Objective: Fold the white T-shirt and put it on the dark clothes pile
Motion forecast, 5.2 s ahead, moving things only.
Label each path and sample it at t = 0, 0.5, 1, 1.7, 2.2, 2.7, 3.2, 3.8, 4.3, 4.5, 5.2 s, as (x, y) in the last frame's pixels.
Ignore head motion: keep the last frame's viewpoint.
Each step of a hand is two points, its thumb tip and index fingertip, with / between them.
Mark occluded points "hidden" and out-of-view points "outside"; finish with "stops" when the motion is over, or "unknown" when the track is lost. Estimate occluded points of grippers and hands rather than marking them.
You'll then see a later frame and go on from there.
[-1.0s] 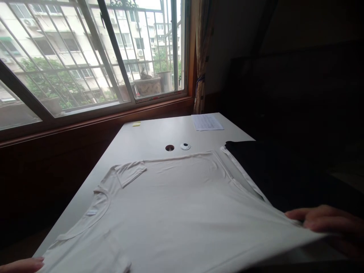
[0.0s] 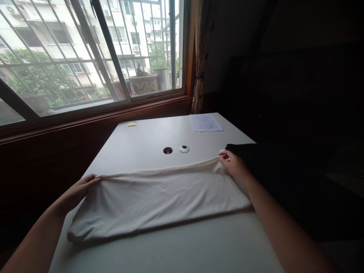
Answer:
left hand: (104, 178)/(100, 183) (115, 176)/(113, 173) (114, 180)/(112, 180) (128, 178)/(130, 169) (143, 184)/(143, 171) (119, 181)/(118, 172) (104, 180)/(104, 173) (118, 182)/(119, 184) (115, 185)/(119, 184) (107, 181)/(110, 172) (143, 184)/(143, 171)
right hand: (219, 156)/(219, 156) (216, 160)/(217, 158) (218, 160)/(219, 160) (212, 161)/(208, 155) (200, 170)/(201, 160) (208, 166)/(209, 157) (209, 166)/(210, 158) (210, 166)/(208, 159) (210, 166)/(208, 160) (210, 166)/(208, 160) (193, 180)/(189, 168)

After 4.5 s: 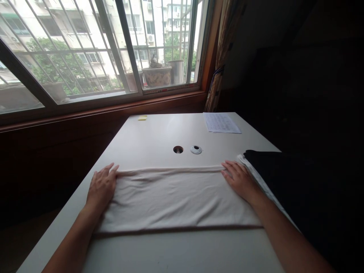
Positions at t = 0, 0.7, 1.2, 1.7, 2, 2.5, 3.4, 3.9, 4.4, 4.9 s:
white T-shirt: (173, 199) (173, 197) (173, 196) (171, 196) (171, 196) (172, 196) (169, 196) (191, 197) (193, 202) (193, 198)
left hand: (115, 176)/(118, 166) (151, 183)/(151, 169) (120, 179)/(120, 167) (105, 178)/(100, 170) (93, 203)/(84, 193) (100, 194)/(91, 199) (94, 167)/(88, 155) (213, 187)/(223, 174) (170, 182)/(171, 174) (163, 227)/(168, 205)
right hand: (224, 172)/(222, 164) (204, 185)/(201, 171) (220, 175)/(222, 164) (227, 172)/(229, 163) (227, 172)/(228, 163) (227, 173)/(230, 163) (223, 173)/(217, 167) (219, 171)/(206, 174) (210, 187)/(208, 171) (215, 179)/(213, 168)

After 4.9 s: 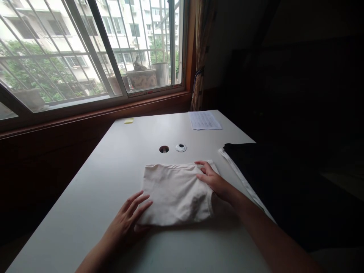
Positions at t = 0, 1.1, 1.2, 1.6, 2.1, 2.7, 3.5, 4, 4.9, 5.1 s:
white T-shirt: (176, 194) (175, 192) (172, 194) (173, 195) (172, 194) (174, 193) (181, 196) stops
left hand: (149, 226)/(153, 203) (131, 209)/(136, 204) (127, 206)/(130, 199) (147, 217)/(156, 210) (196, 224)/(193, 216) (192, 222)/(202, 230) (226, 233)/(225, 234) (183, 182)/(183, 168) (155, 185)/(159, 172) (146, 196)/(155, 187)
right hand: (196, 174)/(195, 164) (194, 178)/(195, 166) (192, 181)/(192, 168) (190, 176)/(192, 175) (186, 179)/(188, 171) (184, 167)/(182, 159) (204, 174)/(201, 165) (205, 173)/(196, 164) (210, 189)/(202, 176) (211, 236)/(198, 212)

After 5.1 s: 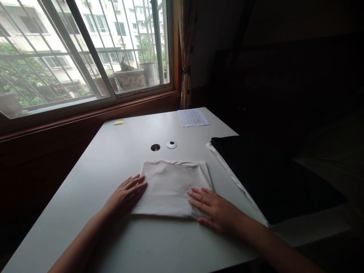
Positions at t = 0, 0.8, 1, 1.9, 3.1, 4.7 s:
white T-shirt: (173, 189) (174, 188) (174, 187) (174, 206) (169, 196) (192, 207)
left hand: (139, 193)/(147, 184) (144, 224)/(144, 210) (143, 217)/(149, 205) (119, 187)/(119, 175) (145, 185)/(147, 172) (165, 165)/(158, 152)
right hand: (200, 221)/(188, 201) (222, 211)/(211, 211) (224, 205)/(214, 205) (208, 156)/(207, 152) (196, 198)/(187, 196) (206, 192)/(208, 169)

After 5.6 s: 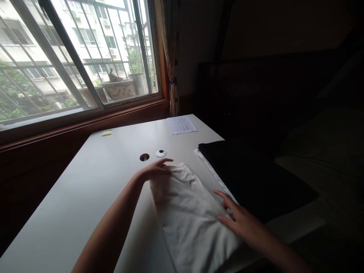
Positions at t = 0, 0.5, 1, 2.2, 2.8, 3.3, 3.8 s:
white T-shirt: (193, 220) (221, 173) (246, 166) (244, 169) (250, 170) (246, 172) (245, 171)
left hand: (172, 174)/(173, 161) (192, 138)/(190, 125) (229, 170)/(231, 164) (255, 206)/(249, 202) (272, 209)/(262, 210) (256, 198)/(251, 187) (217, 159)/(214, 151)
right hand: (221, 216)/(213, 192) (255, 171)/(251, 156) unknown

